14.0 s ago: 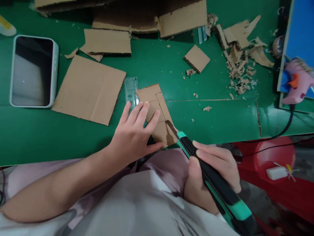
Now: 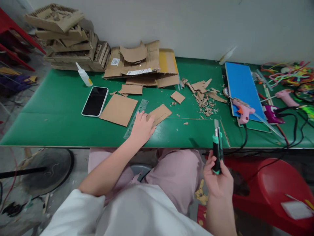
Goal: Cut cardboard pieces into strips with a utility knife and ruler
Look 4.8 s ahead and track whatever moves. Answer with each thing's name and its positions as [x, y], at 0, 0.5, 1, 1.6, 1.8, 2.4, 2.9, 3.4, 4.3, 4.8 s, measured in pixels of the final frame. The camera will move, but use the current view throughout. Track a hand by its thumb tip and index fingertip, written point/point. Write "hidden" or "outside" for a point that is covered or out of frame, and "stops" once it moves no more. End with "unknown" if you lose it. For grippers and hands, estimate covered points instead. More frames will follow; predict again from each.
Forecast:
green and black utility knife: [216, 148] [185, 113] [199, 113] [172, 132] [164, 137] [161, 137] stops
marked rectangular cardboard strip: [158, 116] [161, 141] [159, 133] [159, 132] [157, 131] stops
left hand: [155, 126]/[154, 117] [151, 149]/[156, 135] [153, 151]/[157, 143] [148, 151]/[154, 142] [148, 151]/[152, 141] stops
right hand: [219, 160]/[213, 154] [180, 120]/[179, 117] [192, 124]/[193, 117] unknown

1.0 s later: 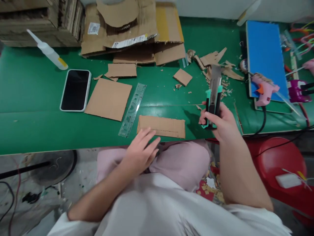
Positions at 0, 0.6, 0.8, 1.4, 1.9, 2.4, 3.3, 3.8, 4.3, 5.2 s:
green and black utility knife: [213, 98] [176, 124] [167, 130] [164, 131] [163, 131] [163, 132] [163, 131] [162, 133] [161, 134] [154, 131]
marked rectangular cardboard strip: [161, 127] [161, 125] [159, 125] [158, 124] stops
left hand: [155, 148]/[160, 139] [150, 148]/[155, 138] [149, 148]/[152, 136] [148, 147]/[150, 134] stops

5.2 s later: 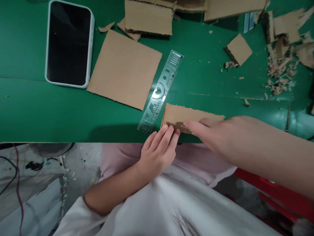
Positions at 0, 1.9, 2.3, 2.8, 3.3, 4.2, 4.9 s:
marked rectangular cardboard strip: [192, 118] [185, 114] [187, 115] [188, 114] [187, 114] [189, 116] [191, 118]
right hand: [210, 131]/[195, 133] [198, 127]/[193, 129] [192, 130]/[189, 128] [191, 129]/[189, 128] [192, 129]/[189, 128] [198, 130]/[192, 130] [207, 132]/[194, 128]

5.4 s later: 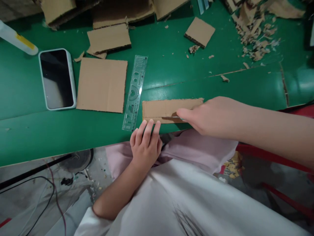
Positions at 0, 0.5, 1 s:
green and black utility knife: [177, 118] [185, 117] [199, 115]
right hand: [192, 119]/[184, 117] [203, 118]/[191, 117] [216, 120]/[209, 117]

